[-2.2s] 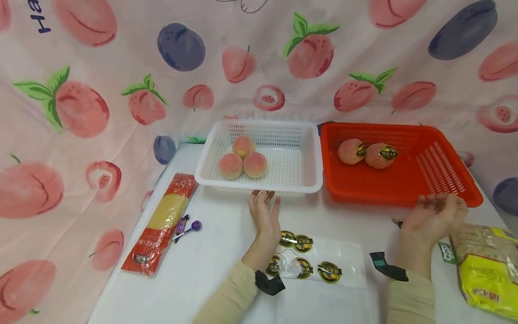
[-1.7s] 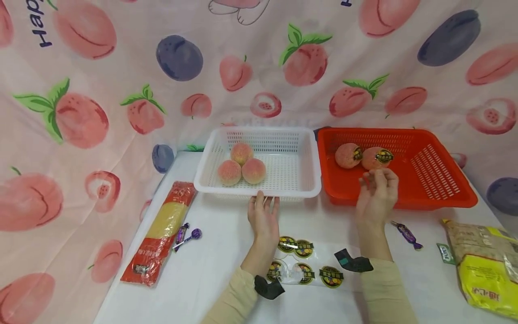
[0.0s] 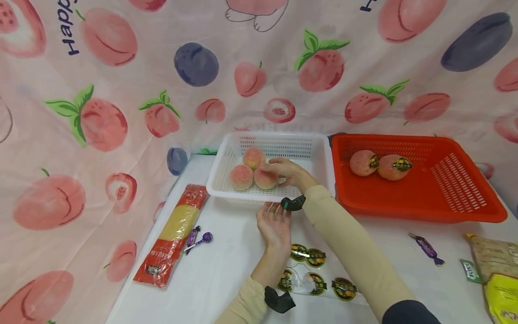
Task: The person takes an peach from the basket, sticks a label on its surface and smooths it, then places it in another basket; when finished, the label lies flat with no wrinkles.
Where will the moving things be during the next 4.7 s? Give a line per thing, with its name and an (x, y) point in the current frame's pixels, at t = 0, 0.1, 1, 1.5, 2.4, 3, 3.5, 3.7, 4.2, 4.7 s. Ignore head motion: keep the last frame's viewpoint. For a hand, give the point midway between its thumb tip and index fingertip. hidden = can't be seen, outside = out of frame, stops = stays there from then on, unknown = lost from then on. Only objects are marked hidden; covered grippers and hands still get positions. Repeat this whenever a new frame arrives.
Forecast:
pink peach: (265, 177) (265, 177) (276, 164) (296, 159) (337, 189) (332, 223) (326, 224) (326, 224) (330, 225) (330, 225)
left hand: (269, 202) (270, 202) (272, 199) (276, 199) (278, 199) (278, 200) (282, 203) (292, 207) (291, 233) (288, 243)
right hand: (266, 165) (266, 167) (281, 152) (302, 148) (346, 174) (339, 211) (331, 213) (330, 213) (340, 215) (349, 232)

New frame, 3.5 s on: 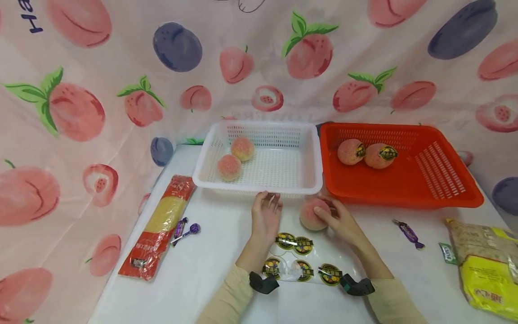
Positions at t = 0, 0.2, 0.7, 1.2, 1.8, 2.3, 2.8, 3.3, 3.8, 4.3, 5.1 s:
round black and gold sticker: (303, 245) (303, 245) (303, 245) (303, 245) (303, 244) (305, 246) (308, 245) (310, 245) (316, 236) (322, 215) (323, 213)
left hand: (270, 194) (280, 198) (279, 224) (276, 233) (276, 235) unknown
right hand: (319, 203) (318, 203) (327, 205) (336, 221) (302, 242) (303, 246) (307, 246) (311, 245) (317, 237) (329, 222) (332, 219)

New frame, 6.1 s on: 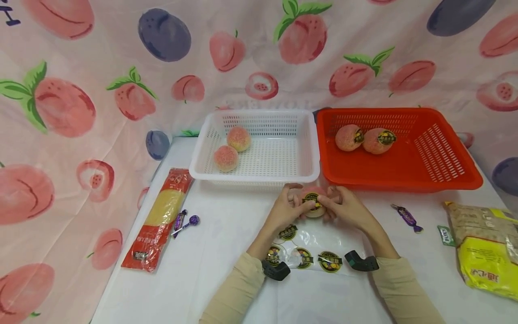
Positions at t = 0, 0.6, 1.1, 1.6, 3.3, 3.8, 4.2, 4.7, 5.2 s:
pink peach: (313, 202) (311, 203) (318, 206) (317, 206) (323, 202) (357, 156) (402, 128) (416, 138) (411, 155)
round black and gold sticker: (312, 202) (309, 205) (318, 209) (320, 209) (329, 205) (363, 154) (410, 122) (425, 133) (420, 154)
left hand: (310, 196) (307, 195) (318, 201) (318, 203) (327, 197) (359, 147) (400, 117) (417, 128) (414, 147)

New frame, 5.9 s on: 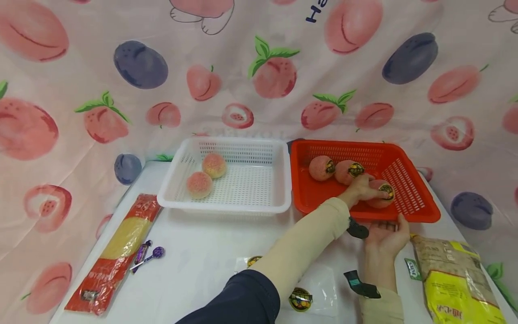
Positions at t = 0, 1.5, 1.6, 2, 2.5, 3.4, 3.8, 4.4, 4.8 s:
pink peach: (215, 166) (215, 166) (215, 166) (215, 166) (215, 166) (215, 166) (212, 165) (215, 163) (223, 149)
left hand: (382, 186) (267, 216) (251, 212) (232, 206) stops

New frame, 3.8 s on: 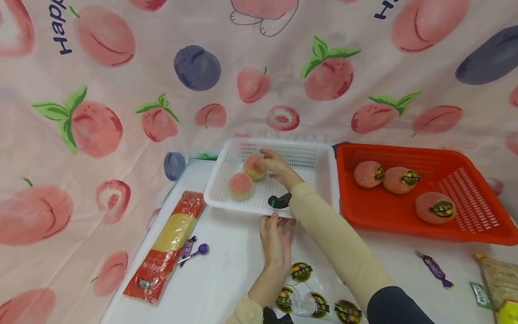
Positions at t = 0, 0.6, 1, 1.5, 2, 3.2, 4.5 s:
pink peach: (255, 167) (258, 164) (269, 151) (296, 159) (333, 180) (340, 241) (331, 243)
left hand: (278, 211) (279, 212) (279, 212) (280, 211) (280, 212) (283, 214) (300, 259)
right hand: (259, 156) (259, 153) (273, 142) (304, 150) (341, 170) (345, 230) (328, 245)

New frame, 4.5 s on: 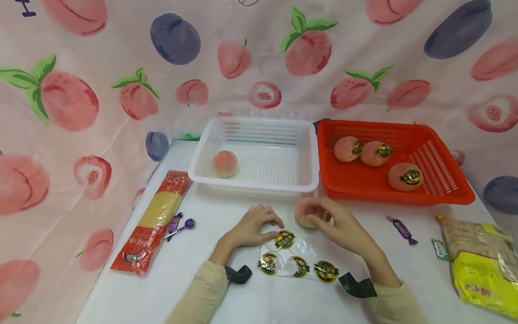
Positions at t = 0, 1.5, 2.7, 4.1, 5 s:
round black and gold sticker: (284, 239) (283, 233) (317, 196) (315, 212) (314, 212)
left hand: (282, 230) (281, 221) (310, 195) (307, 212) (303, 207)
right hand: (307, 214) (287, 233) (326, 199) (325, 209) (323, 208)

